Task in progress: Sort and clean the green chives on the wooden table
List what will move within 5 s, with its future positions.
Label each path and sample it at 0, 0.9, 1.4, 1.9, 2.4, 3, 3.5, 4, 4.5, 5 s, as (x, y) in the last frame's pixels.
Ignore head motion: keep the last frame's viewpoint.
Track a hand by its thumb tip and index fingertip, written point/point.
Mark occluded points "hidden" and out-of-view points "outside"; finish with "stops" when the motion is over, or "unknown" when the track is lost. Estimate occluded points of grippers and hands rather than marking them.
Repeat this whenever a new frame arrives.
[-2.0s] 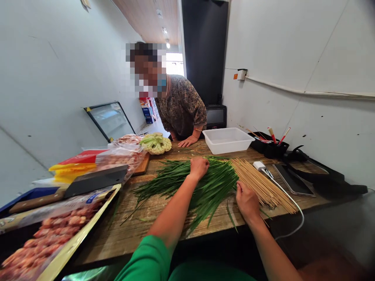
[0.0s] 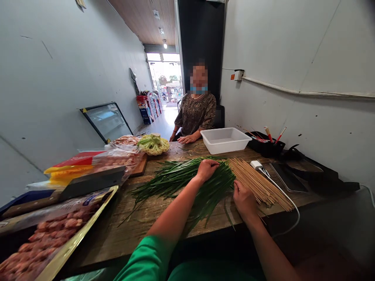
left hand: (218, 166)/(220, 165) (208, 168)/(210, 168) (210, 164)/(214, 160) (212, 164)/(216, 163) (216, 163)/(217, 164) (217, 164)/(219, 163) (218, 167)/(221, 165) (221, 162)/(221, 164) (221, 162)/(221, 167) (208, 169)/(207, 168)

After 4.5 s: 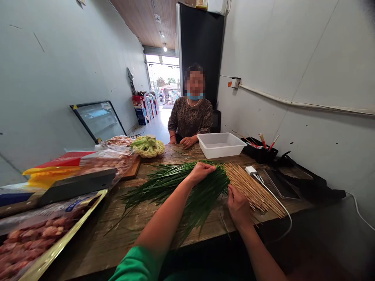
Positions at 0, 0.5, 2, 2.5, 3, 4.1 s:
left hand: (216, 167)/(216, 172) (203, 173)/(202, 173) (211, 166)/(211, 162) (213, 168)/(216, 165) (214, 169)/(217, 167) (201, 172)/(203, 172)

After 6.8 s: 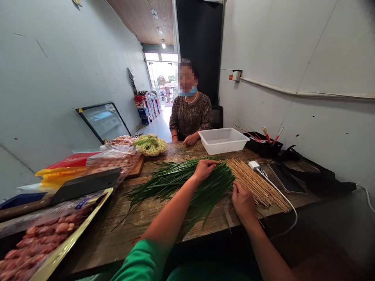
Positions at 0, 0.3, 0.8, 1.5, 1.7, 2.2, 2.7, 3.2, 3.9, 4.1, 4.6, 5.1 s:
left hand: (215, 165)/(218, 163) (216, 167)/(220, 165) (204, 172)/(205, 171) (211, 164)/(213, 166) (215, 162)/(216, 163) (216, 165)/(218, 163) (216, 164)/(218, 163) (217, 168)/(221, 167) (199, 163)/(201, 164) (201, 165)/(202, 166) (205, 171)/(204, 170) (209, 166)/(210, 165)

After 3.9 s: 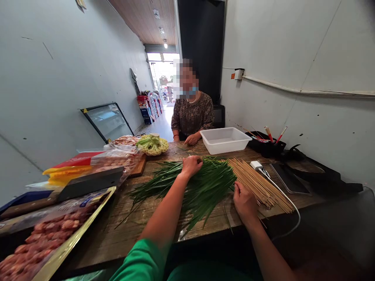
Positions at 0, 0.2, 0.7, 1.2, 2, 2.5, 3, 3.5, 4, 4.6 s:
left hand: (200, 163)/(202, 163) (202, 164)/(204, 166) (206, 171)/(205, 169) (210, 165)/(212, 165) (218, 164)/(220, 164) (217, 164)/(219, 163) (218, 168)/(223, 165) (202, 170)/(203, 171) (205, 165)/(209, 165) (215, 173)/(222, 165)

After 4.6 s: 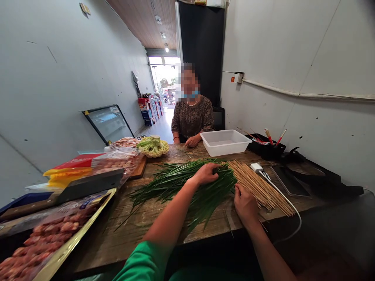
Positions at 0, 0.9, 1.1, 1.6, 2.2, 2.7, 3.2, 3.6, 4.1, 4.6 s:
skewered bunch of green chives: (214, 191) (214, 192) (214, 192) (214, 190) (214, 191) (214, 191) (214, 192) (213, 191) (213, 191) (228, 170)
left hand: (216, 175)/(222, 167) (221, 173)/(222, 173) (216, 168)/(218, 165) (216, 167)/(219, 166) (218, 167)/(221, 166) (219, 168)/(222, 166) (221, 165)/(221, 166) (222, 165)/(221, 165) (224, 165)/(224, 169) (224, 189)/(224, 184)
right hand: (237, 188)/(234, 185) (237, 188)/(234, 185) (237, 188)/(234, 185) (237, 188)/(234, 185) (237, 188)/(234, 185) (237, 188)/(234, 185) (236, 188)/(233, 184) (236, 188)/(232, 185) (235, 187)/(232, 184) (252, 169)/(249, 165)

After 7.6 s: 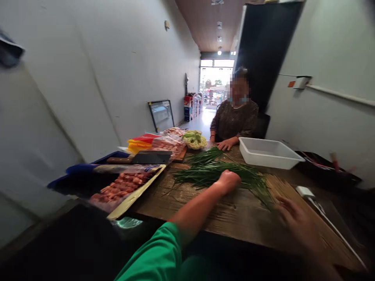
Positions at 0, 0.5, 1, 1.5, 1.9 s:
bamboo skewer: hidden (257, 188) (263, 196) (260, 209) (259, 205)
left hand: (236, 184)/(236, 185) (234, 176)/(239, 172) (243, 171)/(245, 172) (239, 177)/(241, 175) (241, 174)/(242, 177)

